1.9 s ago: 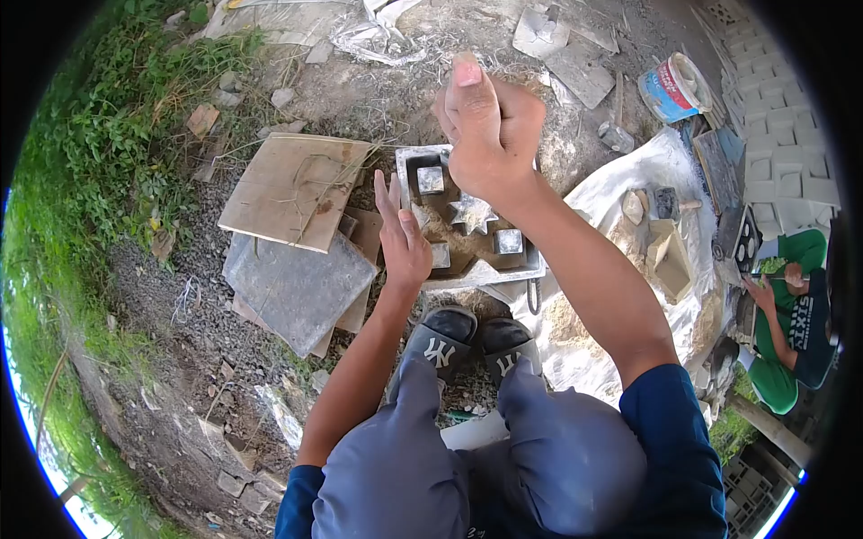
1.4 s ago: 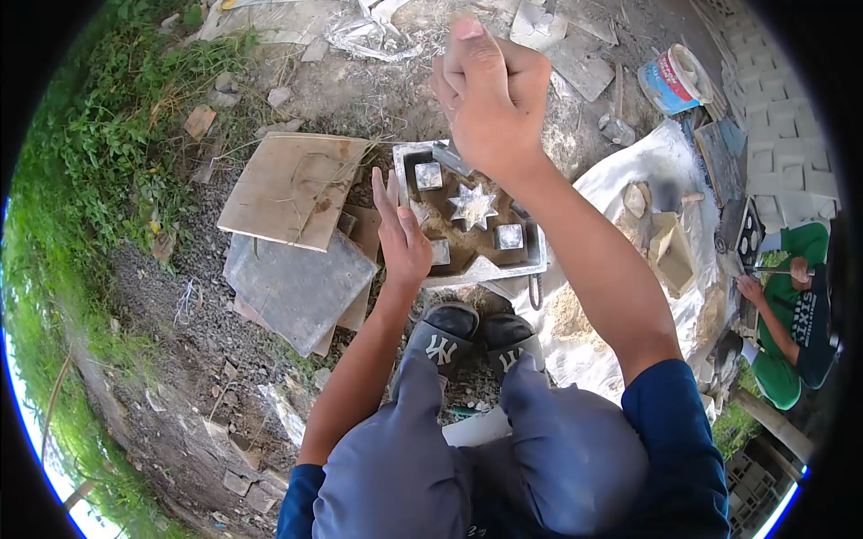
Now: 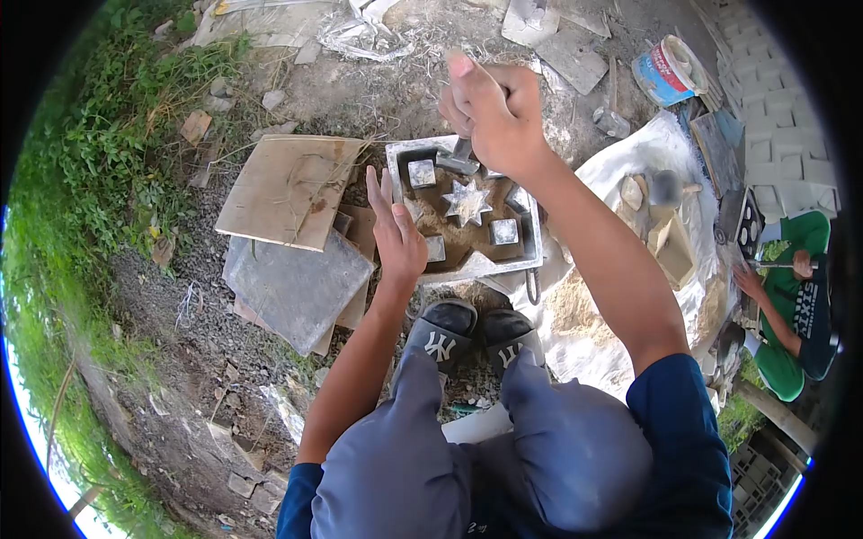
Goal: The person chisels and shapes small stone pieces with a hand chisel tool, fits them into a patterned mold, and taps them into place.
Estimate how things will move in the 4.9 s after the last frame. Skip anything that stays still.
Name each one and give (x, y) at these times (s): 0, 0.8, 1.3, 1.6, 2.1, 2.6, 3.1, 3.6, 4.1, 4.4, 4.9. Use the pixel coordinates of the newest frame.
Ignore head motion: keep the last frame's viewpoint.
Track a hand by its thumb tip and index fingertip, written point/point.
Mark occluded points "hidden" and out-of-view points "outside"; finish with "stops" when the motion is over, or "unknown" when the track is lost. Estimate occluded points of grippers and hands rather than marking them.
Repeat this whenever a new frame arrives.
grey steel chisel-like tamper with narrow flat head: (462, 150) (505, 135) (511, 139) (501, 144) (510, 141) (536, 128) (568, 128) (586, 162) (559, 179) (551, 182) (667, 192)
left hand: (397, 201)/(366, 168) (396, 202)/(368, 167) (394, 201)/(369, 167) (394, 202)/(370, 169) (395, 201)/(371, 168) (394, 198)/(377, 170) (397, 199)/(375, 168) (398, 200)/(376, 168) (400, 199)/(378, 167) (401, 199)/(379, 165) (503, 214)/(492, 181)
right hand: (457, 65)/(476, 128) (602, 18)/(571, 103) (559, 45)/(557, 127) (525, 54)/(533, 127) (543, 29)/(528, 111) outside/(586, 79) (673, 21)/(636, 86) (691, 94)/(656, 160) (609, 86)/(583, 140) (580, 73)/(566, 133) (781, 175)/(763, 217)

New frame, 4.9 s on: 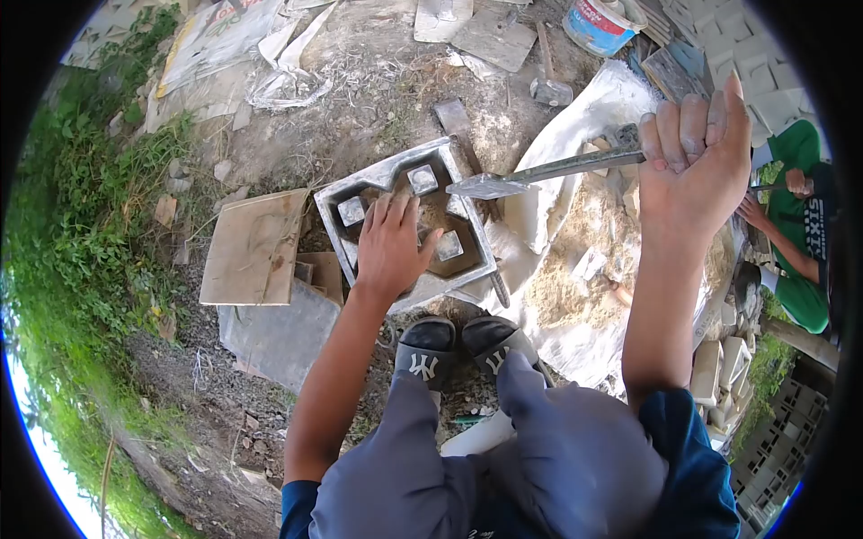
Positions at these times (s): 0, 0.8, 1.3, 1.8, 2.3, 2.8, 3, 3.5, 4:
grey steel chisel-like tamper with narrow flat head: (573, 164) (590, 179) (577, 183) (582, 183) (481, 195) (403, 223) (367, 231) (380, 209) (390, 213)
left hand: (437, 231)/(416, 201) (434, 225)/(423, 211) (432, 225)/(427, 220) (418, 209)/(410, 209) (408, 225)/(397, 194) (442, 264)/(404, 202) (444, 263)/(406, 204) (444, 264)/(393, 199) (444, 261)/(393, 199)
right hand: (729, 84)/(719, 153) (698, 112)/(687, 167) (674, 102)/(668, 167) (686, 104)/(677, 170) (622, 59)/(602, 155) (476, 137)/(454, 195) (394, 137)/(412, 188) (355, 127)/(378, 162) (318, 118)/(374, 162)

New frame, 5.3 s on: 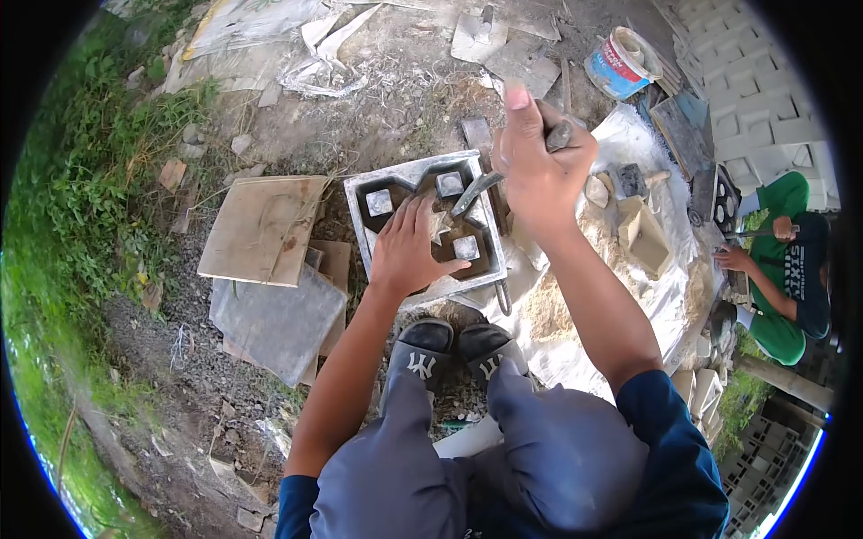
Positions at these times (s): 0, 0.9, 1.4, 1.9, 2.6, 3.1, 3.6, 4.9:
grey steel chisel-like tamper with narrow flat head: (487, 181) (477, 192) (479, 195) (487, 185) (477, 192) (466, 199) (482, 189) (531, 178)
left hand: (463, 262)/(428, 194) (464, 263)/(428, 196) (464, 262)/(429, 194) (463, 264)/(427, 197) (465, 263)/(430, 196) (465, 263)/(429, 199) (466, 262)/(430, 194) (444, 232)/(427, 198)
right hand: (494, 92)/(504, 153) (463, 97)/(491, 147) (462, 94)/(487, 142) (483, 100)/(506, 157) (481, 114)/(495, 170) (452, 125)/(475, 173) (486, 120)/(506, 171) (627, 120)/(615, 185)

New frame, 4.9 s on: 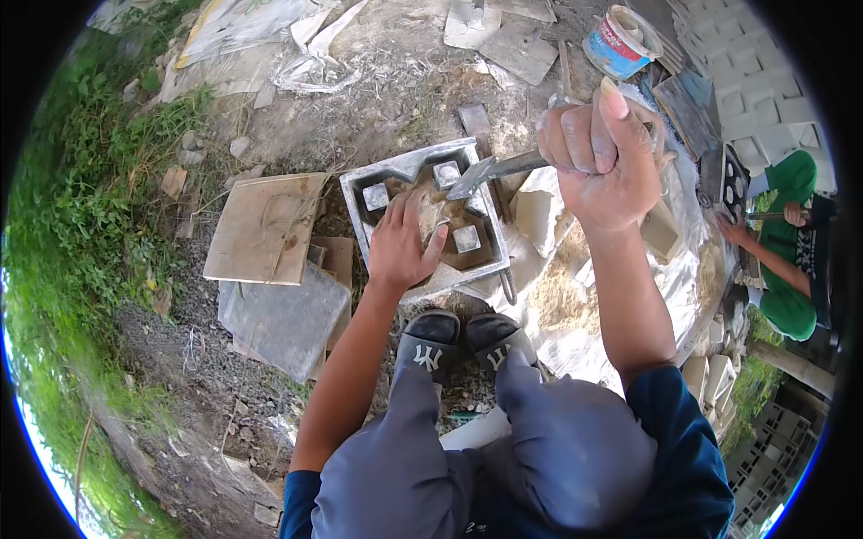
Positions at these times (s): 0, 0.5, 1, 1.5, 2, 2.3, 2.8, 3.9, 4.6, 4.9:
grey steel chisel-like tamper with narrow flat head: (515, 164) (489, 185) (479, 187) (485, 185) (479, 198) (497, 191) (503, 193) (513, 157) (510, 125) (511, 148)
right hand: (616, 96)/(608, 168) (520, 112)/(534, 179) (490, 127)/(521, 176) (507, 122)/(531, 170) (457, 136)/(495, 179) (521, 148)/(548, 193) (503, 160)/(533, 192) (481, 106)/(489, 152) (459, 91)/(462, 131) (454, 112)/(474, 159)

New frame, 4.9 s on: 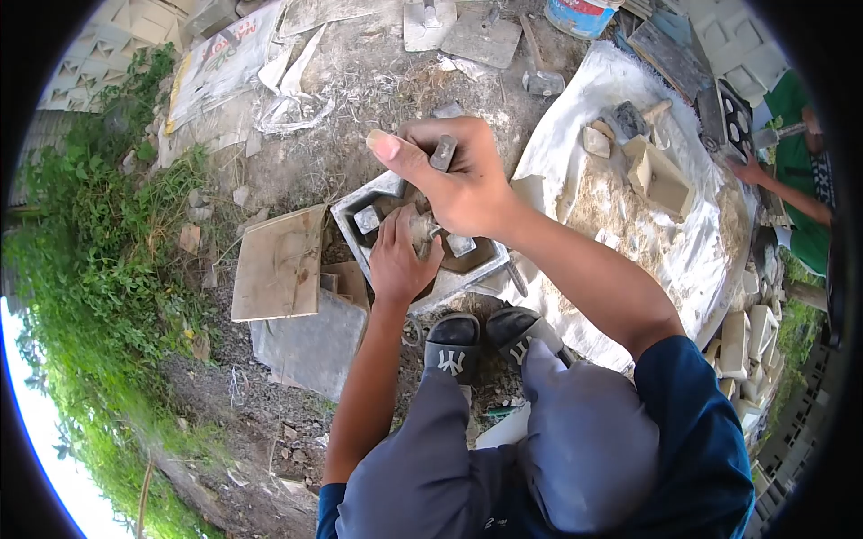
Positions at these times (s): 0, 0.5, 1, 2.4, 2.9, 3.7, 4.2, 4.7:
grey steel chisel-like tamper with narrow flat head: (441, 158) (438, 140) (436, 134) (429, 143) (426, 129) (461, 202) (615, 158) (630, 182)
right hand: (370, 143)/(412, 177) (370, 118)/(399, 160) (374, 108)/(397, 147) (372, 107)/(394, 154) (363, 105)/(394, 147) (442, 136)/(466, 180) (644, 70)/(630, 146) (714, 169)/(695, 190)

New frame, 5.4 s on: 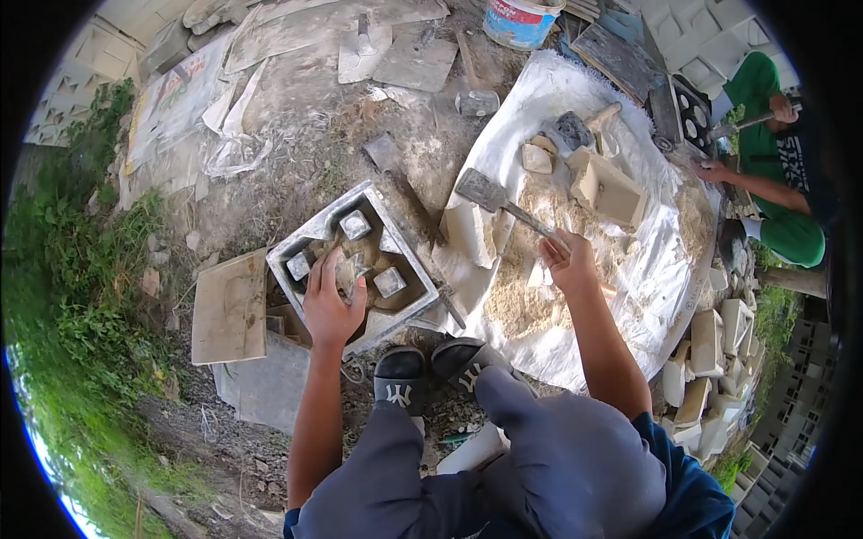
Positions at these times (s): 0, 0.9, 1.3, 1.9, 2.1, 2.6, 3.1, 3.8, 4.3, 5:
grey steel chisel-like tamper with narrow flat head: (526, 218) (505, 213) stops
metal tamper with square flat head and rusty handle: (406, 189) (394, 190) (403, 193) (407, 252) (383, 269) (382, 281) (377, 276) (318, 289) (387, 304) (394, 320)
wooden block mallet: (542, 275) (542, 275) (542, 275) (542, 275) (542, 275) (542, 275) (542, 275) (542, 275) (546, 269) (439, 280)
left hand: (360, 278)/(337, 249) (338, 280)/(329, 251) (339, 279)/(327, 253) (345, 266)/(337, 242) (330, 254)/(349, 239) (343, 257)/(357, 257) (379, 280)/(362, 232) (348, 296)/(333, 241) (415, 317)/(389, 275) (421, 341)/(397, 292)
right hand: (569, 230)/(557, 233) (418, 213)/(427, 195) (421, 207)/(431, 212) (463, 280)/(465, 279) (458, 285)/(458, 282) (465, 295)/(454, 292) (454, 301)/(444, 296) (508, 206)/(513, 202) (532, 270)/(536, 253) (409, 241)/(413, 258)

